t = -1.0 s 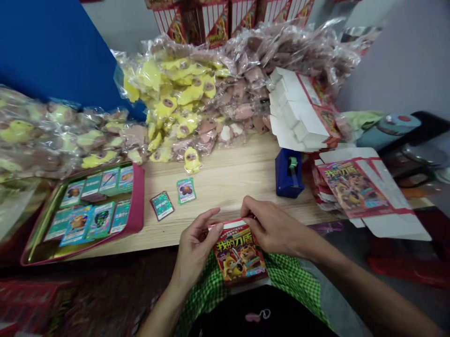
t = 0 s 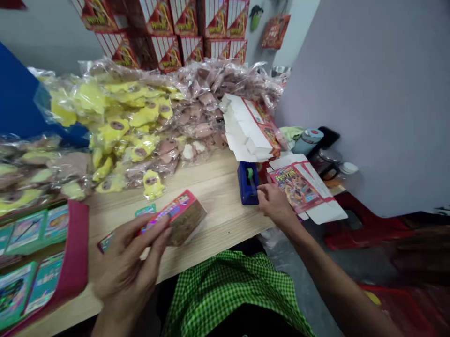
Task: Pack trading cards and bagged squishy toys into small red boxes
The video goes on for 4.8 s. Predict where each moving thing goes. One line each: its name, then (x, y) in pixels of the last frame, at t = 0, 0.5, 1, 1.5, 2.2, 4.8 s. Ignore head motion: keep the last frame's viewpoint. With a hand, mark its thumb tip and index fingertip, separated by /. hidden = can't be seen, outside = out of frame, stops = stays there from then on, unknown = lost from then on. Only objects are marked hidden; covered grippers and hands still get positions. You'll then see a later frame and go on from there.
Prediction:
small red printed box: (177, 221) (191, 215) (181, 218) (179, 215) (185, 244) (177, 255)
left hand: (162, 234)/(165, 221) (179, 226)/(185, 217) (181, 228)/(185, 221) (182, 226)/(188, 213) (170, 244)/(167, 238) (195, 225)/(193, 188)
right hand: (256, 192)/(254, 192) (255, 201)/(259, 210) (198, 226)/(189, 197) (189, 220)/(194, 185) (214, 194)/(207, 191) (229, 187)/(225, 185)

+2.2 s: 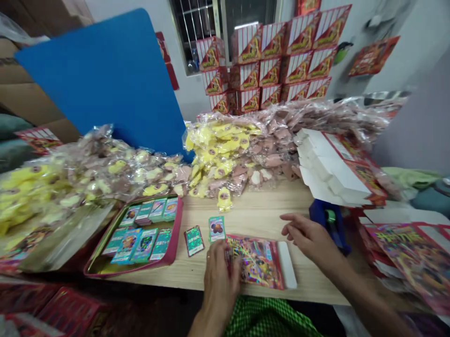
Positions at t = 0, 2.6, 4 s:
small red printed box: (257, 262) (249, 269) (273, 246)
left hand: (238, 256)/(235, 249) (270, 249)/(268, 212) (291, 266)/(254, 213)
right hand: (285, 225)/(276, 219) (309, 223)/(301, 219) (298, 234)/(293, 244)

